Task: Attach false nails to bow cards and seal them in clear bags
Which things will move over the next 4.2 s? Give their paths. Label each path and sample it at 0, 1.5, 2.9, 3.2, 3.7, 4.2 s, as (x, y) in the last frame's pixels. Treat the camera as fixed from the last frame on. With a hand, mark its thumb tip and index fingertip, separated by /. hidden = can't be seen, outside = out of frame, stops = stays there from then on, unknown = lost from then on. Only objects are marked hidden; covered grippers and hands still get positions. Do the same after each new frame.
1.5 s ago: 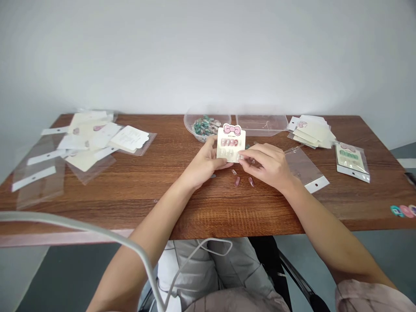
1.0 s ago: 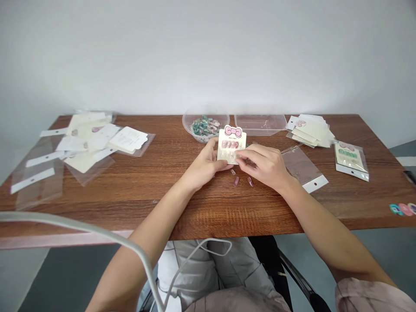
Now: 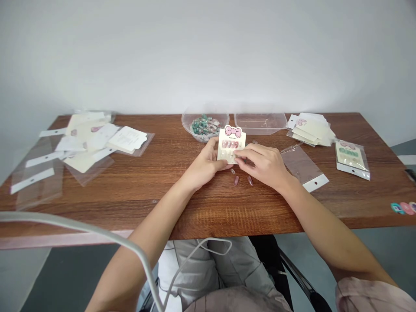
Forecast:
cream card with pink bow: (231, 146) (227, 140) (217, 134) stops
beige patterned false nail: (234, 156) (231, 150) (223, 143) stops
left hand: (232, 163)/(229, 142) (228, 157)/(222, 137) (222, 152)/(213, 132) stops
right hand: (239, 157)/(235, 158) (243, 154)/(241, 153) (237, 167)/(235, 164) stops

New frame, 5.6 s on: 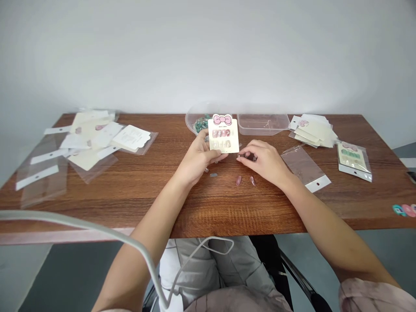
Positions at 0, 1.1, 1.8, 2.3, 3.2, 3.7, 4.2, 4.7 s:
cream card with pink bow: (223, 134) (233, 142) (234, 143) (235, 143) (238, 143) (241, 146) stops
beige patterned false nail: (228, 144) (237, 153) (237, 154) (238, 153) (242, 154) hidden hidden hidden
left hand: (226, 152)/(219, 132) (234, 160)/(229, 140) (234, 161)/(230, 141) (234, 160)/(230, 140) (238, 161)/(233, 138) (240, 163)/(236, 141) (241, 156)/(239, 143) (245, 167)/(243, 144)
right hand: (239, 158)/(239, 158) (242, 155)/(242, 154) (242, 155)/(242, 154) (243, 155)/(242, 153) (247, 148)/(255, 143) (239, 155)/(239, 163) (237, 155)/(238, 164) (235, 157)/(237, 163)

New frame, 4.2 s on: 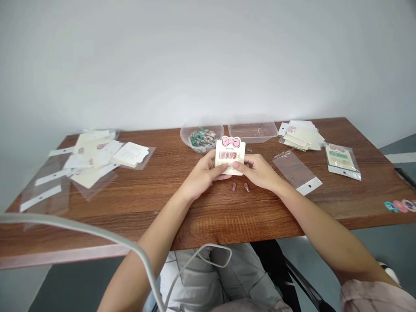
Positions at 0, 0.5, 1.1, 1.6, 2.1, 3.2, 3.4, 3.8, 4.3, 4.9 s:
cream card with pink bow: (230, 156) (231, 157) (239, 169) (260, 141) (316, 116) (328, 119) (308, 130) (253, 165) (239, 171) (277, 140)
clear bag with white header: (297, 172) (297, 172) (297, 172) (297, 172) (297, 172) (293, 133) (278, 140) (240, 169) (234, 175) (242, 182)
left hand: (232, 166)/(231, 153) (237, 176)/(234, 153) (240, 187)/(241, 164) (229, 164)/(231, 157) (239, 162)/(237, 160) (274, 125)/(265, 131) (254, 120)/(246, 120) (229, 139)/(227, 141) (231, 155)/(226, 152) (238, 168)/(232, 160)
right hand: (229, 164)/(232, 172) (228, 166)/(231, 172) (242, 153)/(242, 160) (273, 127)/(268, 137) (336, 112)/(317, 118) (359, 107)/(329, 112) (334, 115)/(315, 123) (266, 149)/(260, 159) (249, 156)/(248, 166) (295, 132)/(290, 138)

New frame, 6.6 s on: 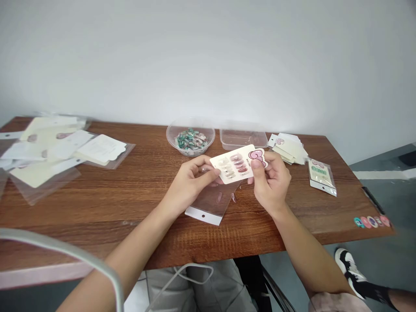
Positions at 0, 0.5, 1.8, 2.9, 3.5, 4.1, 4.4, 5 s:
cream card with pink bow: (237, 164) (238, 163) (236, 164) (224, 174) (219, 182) (214, 191) (211, 195) (209, 196)
left hand: (226, 172)/(218, 172) (227, 175)/(212, 170) (221, 166)/(212, 167) (216, 180)/(220, 171) (217, 184)/(223, 174) (219, 178)/(220, 168) (216, 176)/(217, 164) (214, 175)/(216, 162)
right hand: (251, 163)/(252, 160) (252, 161)/(252, 158) (249, 164)/(250, 160) (237, 167)/(230, 166) (231, 174)/(222, 172) (228, 179)/(223, 178) (225, 185)/(219, 179) (220, 188)/(215, 182)

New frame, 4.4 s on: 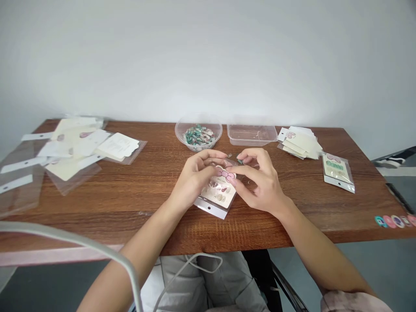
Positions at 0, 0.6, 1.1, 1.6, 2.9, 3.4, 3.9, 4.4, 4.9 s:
cream card with pink bow: (219, 189) (217, 190) (220, 184) (226, 177) (233, 181) (238, 189) (239, 193) (235, 191) (235, 190)
clear bag with white header: (218, 190) (217, 190) (219, 186) (225, 178) (231, 185) (239, 196) (239, 199) (235, 196) (234, 197)
left hand: (224, 170)/(225, 158) (222, 170)/(224, 157) (221, 156)/(217, 151) (221, 152)/(214, 143) (227, 162)/(227, 158) (226, 165)/(228, 167) (222, 168)/(223, 177) (233, 164)/(221, 179) (229, 162)/(215, 174)
right hand: (233, 179)/(227, 173) (229, 182)/(223, 176) (229, 171)/(227, 158) (236, 163)/(233, 168) (241, 162)/(237, 157) (246, 164)/(242, 168) (256, 168)/(252, 180) (239, 165)/(256, 169) (242, 168)/(259, 166)

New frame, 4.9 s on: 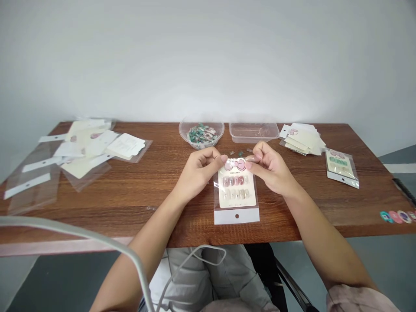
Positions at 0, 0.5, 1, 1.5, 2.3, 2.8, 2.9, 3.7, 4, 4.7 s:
cream card with pink bow: (237, 185) (233, 183) (237, 181) (235, 183) (227, 145) hidden hidden hidden (360, 156) (357, 162)
clear bag with white header: (237, 191) (233, 187) (237, 187) (234, 188) (232, 150) (356, 120) (374, 121) (363, 149) (360, 156) (357, 162)
left hand: (231, 158)/(218, 170) (233, 166)/(207, 165) (224, 168)/(208, 163) (230, 166)/(212, 162) (210, 143)/(194, 146) (219, 143)/(218, 154) (222, 145)/(222, 152) (225, 150)/(223, 160) stops
right hand: (244, 164)/(260, 162) (240, 164)/(258, 165) (249, 159)/(261, 158) (232, 164)/(236, 150) (242, 158)/(241, 162) (361, 132)/(359, 133) (379, 137)/(374, 138) unknown

